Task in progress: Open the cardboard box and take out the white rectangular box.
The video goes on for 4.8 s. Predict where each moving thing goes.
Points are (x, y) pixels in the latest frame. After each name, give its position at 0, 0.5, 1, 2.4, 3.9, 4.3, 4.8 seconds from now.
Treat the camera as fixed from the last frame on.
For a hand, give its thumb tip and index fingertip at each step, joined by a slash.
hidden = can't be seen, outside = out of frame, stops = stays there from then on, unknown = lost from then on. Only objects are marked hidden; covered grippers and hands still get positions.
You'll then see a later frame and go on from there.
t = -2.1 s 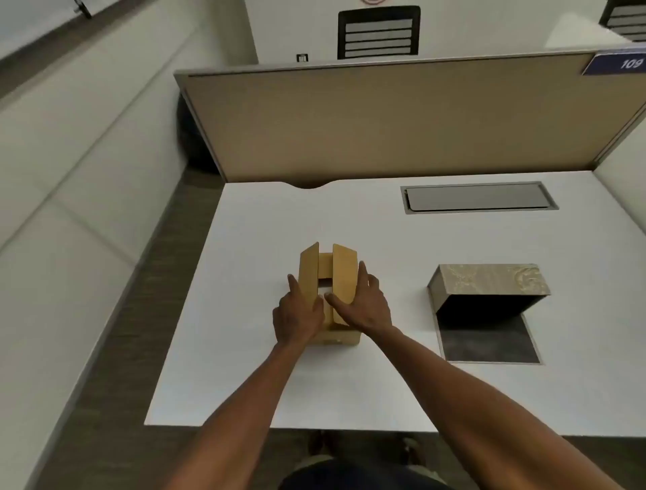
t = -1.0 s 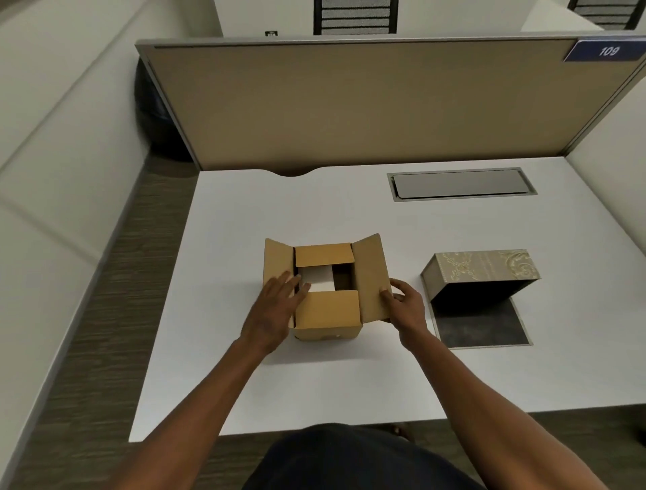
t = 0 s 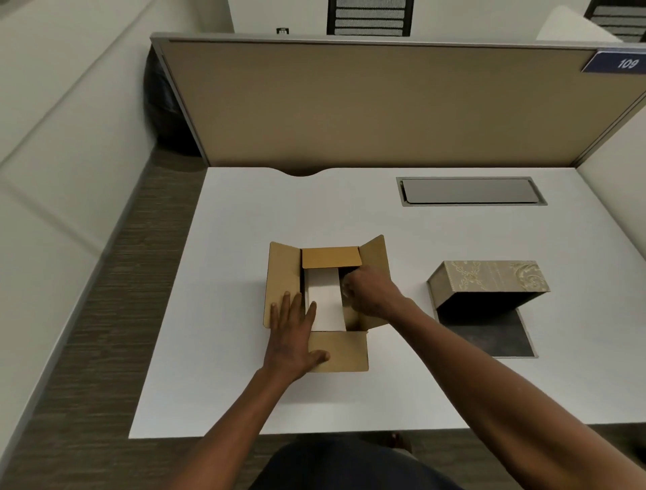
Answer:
left hand: (330, 349)/(312, 297) (331, 349)/(293, 290) (329, 347)/(289, 293) (332, 349)/(294, 291) (322, 300)/(308, 297) (324, 300)/(308, 294) (325, 299)/(309, 289)
right hand: (353, 289)/(355, 296) (350, 259)/(342, 227) (349, 258)/(343, 231) (321, 276)/(337, 285) (319, 276)/(332, 291) (319, 274)/(337, 287) (316, 274)/(343, 280)

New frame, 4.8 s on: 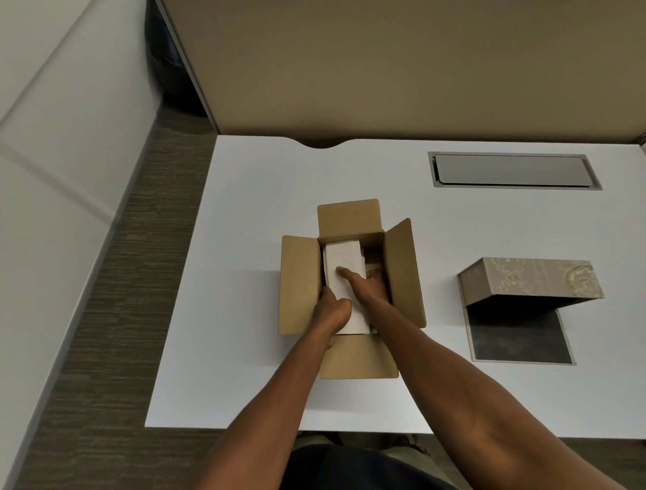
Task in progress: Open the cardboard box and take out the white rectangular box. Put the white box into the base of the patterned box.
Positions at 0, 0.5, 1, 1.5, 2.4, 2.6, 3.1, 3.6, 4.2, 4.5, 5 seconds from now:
white rectangular block of tissues: (346, 286) (351, 283) (358, 289) (360, 283) (390, 299) (407, 308) (468, 332) (544, 358) (555, 337) (544, 332) (525, 324)
left hand: (346, 295)/(329, 281) (367, 301)/(330, 270) (322, 308)/(318, 283) (319, 294)/(311, 274) (401, 288)/(370, 264) (419, 298)/(387, 269) (491, 330)/(458, 290) (540, 360)/(510, 360) (526, 322)/(511, 329) (516, 318)/(486, 319) (498, 314)/(462, 307)
right hand: (338, 267)/(366, 271) (339, 267)/(344, 276) (349, 267)/(347, 275) (354, 255)/(349, 264) (409, 264)/(386, 272) (418, 278)/(403, 278) (493, 303)/(486, 304) (576, 345)/(547, 346) (582, 332)/(562, 339) (573, 327)/(557, 328) (579, 321)/(563, 333)

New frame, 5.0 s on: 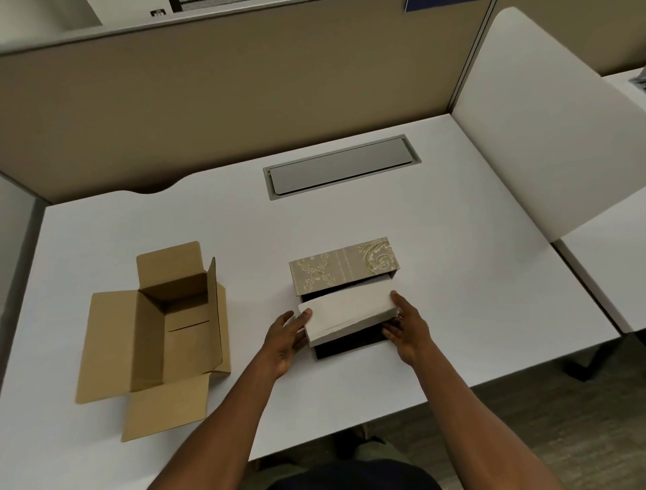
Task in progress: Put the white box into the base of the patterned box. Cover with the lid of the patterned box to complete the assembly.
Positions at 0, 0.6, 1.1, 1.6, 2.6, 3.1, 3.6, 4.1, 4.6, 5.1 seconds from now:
white rectangular block of tissues: (349, 312) (351, 308) (352, 307) (352, 304) (349, 297) (350, 296) (348, 295) (363, 288) stops
left hand: (312, 313)/(297, 312) (317, 308)/(306, 310) (314, 305)/(298, 305) (310, 303)/(292, 303) (315, 308)/(306, 311) (316, 312)/(298, 314) (309, 307)/(301, 316) (302, 305)/(291, 310) (344, 269)/(329, 235) (356, 273)/(343, 244)
right hand: (388, 295)/(390, 308) (394, 299)/(397, 306) (394, 295)/(396, 305) (393, 293)/(394, 304) (392, 286)/(388, 295) (395, 287)/(396, 302) (393, 281)/(395, 308) (398, 283)/(395, 299) (397, 300)/(385, 303) (371, 310)/(367, 305)

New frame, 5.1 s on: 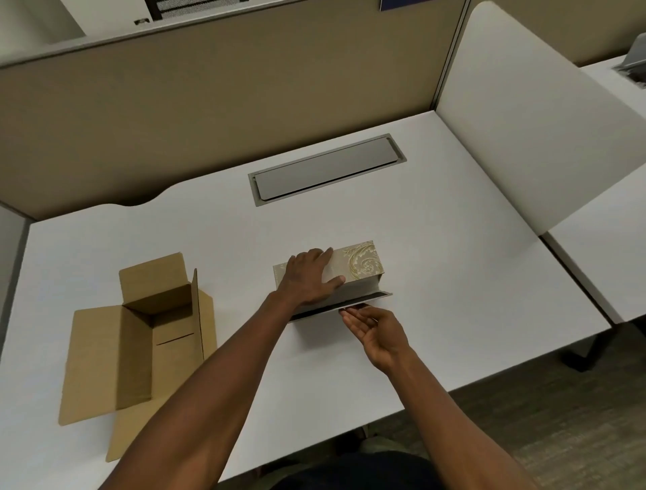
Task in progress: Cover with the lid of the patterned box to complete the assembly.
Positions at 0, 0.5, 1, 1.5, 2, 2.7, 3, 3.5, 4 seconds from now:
beige patterned tissue box with hinged flap: (332, 278) (331, 277) (330, 277) (331, 277) (335, 278) (342, 280) (336, 287) (340, 295) (341, 296)
left hand: (340, 277)/(328, 248) (339, 312)/(328, 248) (322, 299)/(329, 248) (331, 300)/(330, 247) (334, 281)/(324, 244) (323, 309)/(341, 274) (315, 322)/(338, 300) (319, 343)/(312, 299) (319, 338)/(324, 296)
right hand: (358, 314)/(354, 309) (352, 303)/(350, 295) (348, 296)/(347, 287) (347, 295)/(348, 284) (367, 295)/(367, 293) (384, 248)/(370, 280) (370, 279)/(367, 286) (373, 292)/(372, 287) (376, 295)/(371, 293)

